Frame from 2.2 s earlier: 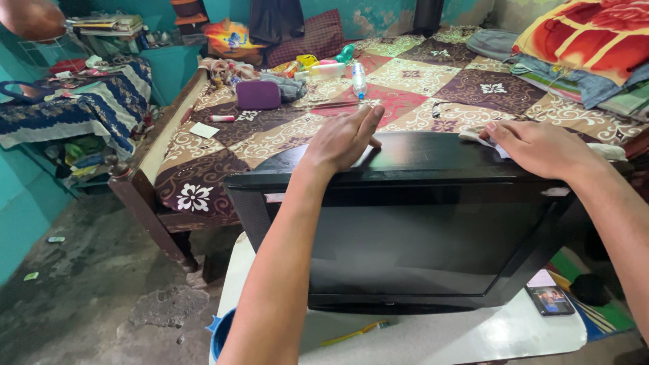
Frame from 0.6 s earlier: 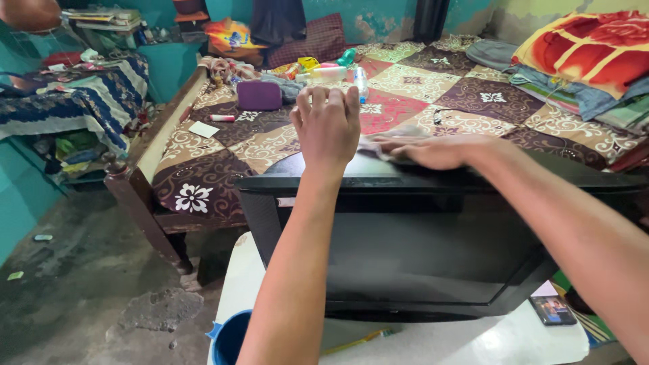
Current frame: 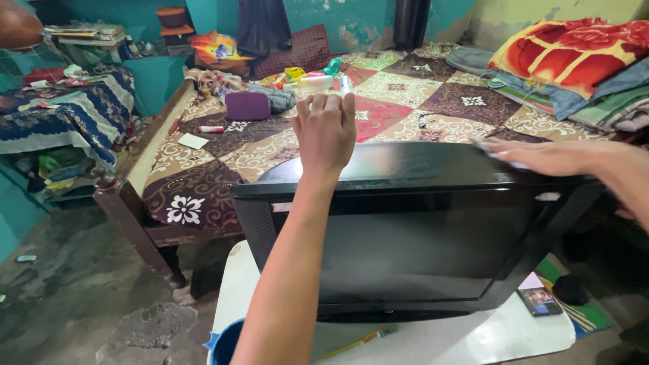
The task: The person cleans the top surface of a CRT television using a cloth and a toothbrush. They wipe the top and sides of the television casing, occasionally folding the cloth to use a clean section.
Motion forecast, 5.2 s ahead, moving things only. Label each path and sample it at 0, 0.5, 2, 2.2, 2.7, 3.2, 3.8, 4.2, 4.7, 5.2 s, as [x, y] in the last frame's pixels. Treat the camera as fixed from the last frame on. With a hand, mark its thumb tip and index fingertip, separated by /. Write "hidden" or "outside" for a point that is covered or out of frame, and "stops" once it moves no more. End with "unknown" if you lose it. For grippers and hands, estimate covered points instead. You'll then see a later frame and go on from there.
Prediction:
pale grey cleaning cloth: [504, 154] [302, 156] [432, 157] [531, 151] [435, 164] [442, 159] [541, 156] [533, 152] [554, 159] [567, 157]
left hand: [351, 96]/[340, 104] [283, 127]/[271, 121] [287, 130]/[269, 143] [289, 131]/[269, 142] [290, 131]/[270, 142] [274, 136]/[259, 144] [289, 149]/[273, 151] [283, 146]/[270, 149] [287, 152]/[272, 153] [283, 147]/[269, 149]
right hand: [496, 154]/[482, 143] [293, 175]/[280, 169] [373, 196]/[385, 165] [491, 179]/[501, 161] [383, 186]/[396, 153] [405, 189]/[397, 168] [509, 164]/[493, 167] [532, 161]/[529, 164] [560, 153]/[566, 161] [568, 162]/[571, 161]

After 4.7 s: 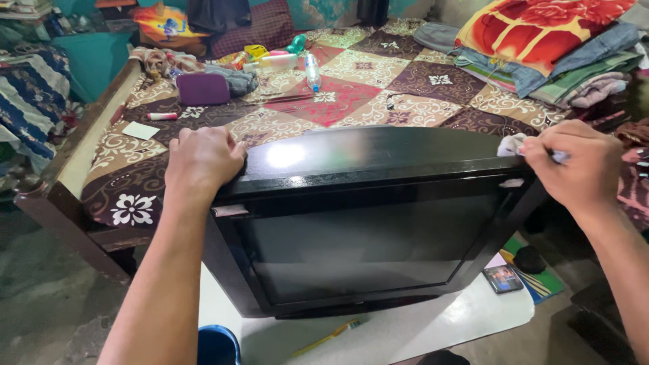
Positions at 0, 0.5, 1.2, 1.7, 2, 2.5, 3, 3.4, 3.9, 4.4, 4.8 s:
pale grey cleaning cloth: [519, 146] [532, 143] [545, 143] [525, 152] [538, 149] [389, 167] [416, 173] [240, 188] [248, 188] [439, 167] [332, 186]
left hand: [245, 146]/[229, 147] [239, 140]/[225, 143] [243, 146]/[228, 147] [245, 147]/[230, 150] [246, 146]/[228, 149] [247, 145]/[230, 149] [240, 106]/[240, 128] [132, 84]/[178, 105] [184, 137]/[184, 148] [258, 162]/[253, 142] [255, 154]/[250, 132]
right hand: [525, 140]/[531, 148] [533, 148]/[536, 147] [519, 160]/[503, 147] [501, 161]/[490, 150] [510, 160]/[498, 147] [360, 173]/[350, 164] [399, 216]/[371, 160] [200, 241]/[180, 183] [232, 218]/[208, 184] [428, 197]/[431, 159] [253, 212]/[260, 181]

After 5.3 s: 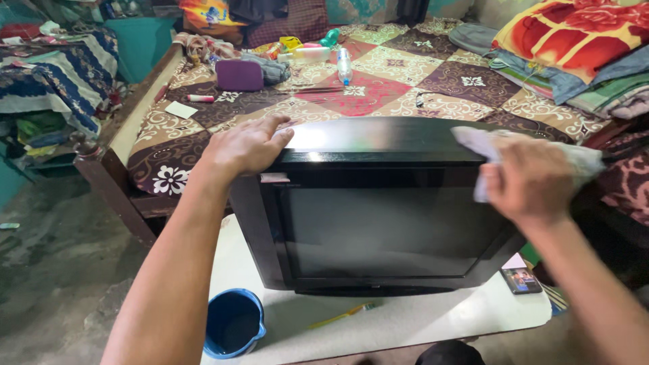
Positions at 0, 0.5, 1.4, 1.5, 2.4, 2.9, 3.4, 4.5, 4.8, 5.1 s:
pale grey cleaning cloth: [517, 154] [454, 154] [537, 143] [548, 139] [532, 146] [532, 140] [543, 145] [497, 159] [500, 153] [529, 151]
left hand: [289, 132]/[284, 118] [287, 136]/[287, 126] [277, 126]/[266, 118] [277, 128]/[266, 119] [279, 130]/[265, 119] [280, 129]/[266, 118] [280, 128]/[267, 116] [281, 129]/[271, 118] [276, 129]/[269, 121] [285, 126]/[280, 124]
right hand: [483, 164]/[497, 146] [390, 163]/[409, 152] [504, 158]/[519, 138] [532, 150]/[545, 135] [546, 133]/[549, 143] [526, 136]/[541, 144] [573, 103]/[533, 131] [420, 171]/[430, 138] [451, 176]/[450, 146] [539, 159]/[531, 155]

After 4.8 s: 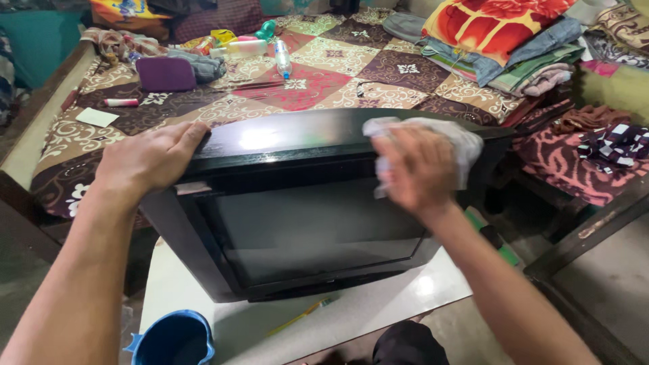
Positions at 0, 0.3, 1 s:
pale grey cleaning cloth: [431, 140] [459, 135] [303, 155]
left hand: [200, 132]/[194, 124] [209, 128]/[207, 127] [217, 108]/[217, 100]
right hand: [388, 166]/[384, 137] [468, 142]/[461, 138] [208, 184]/[222, 141]

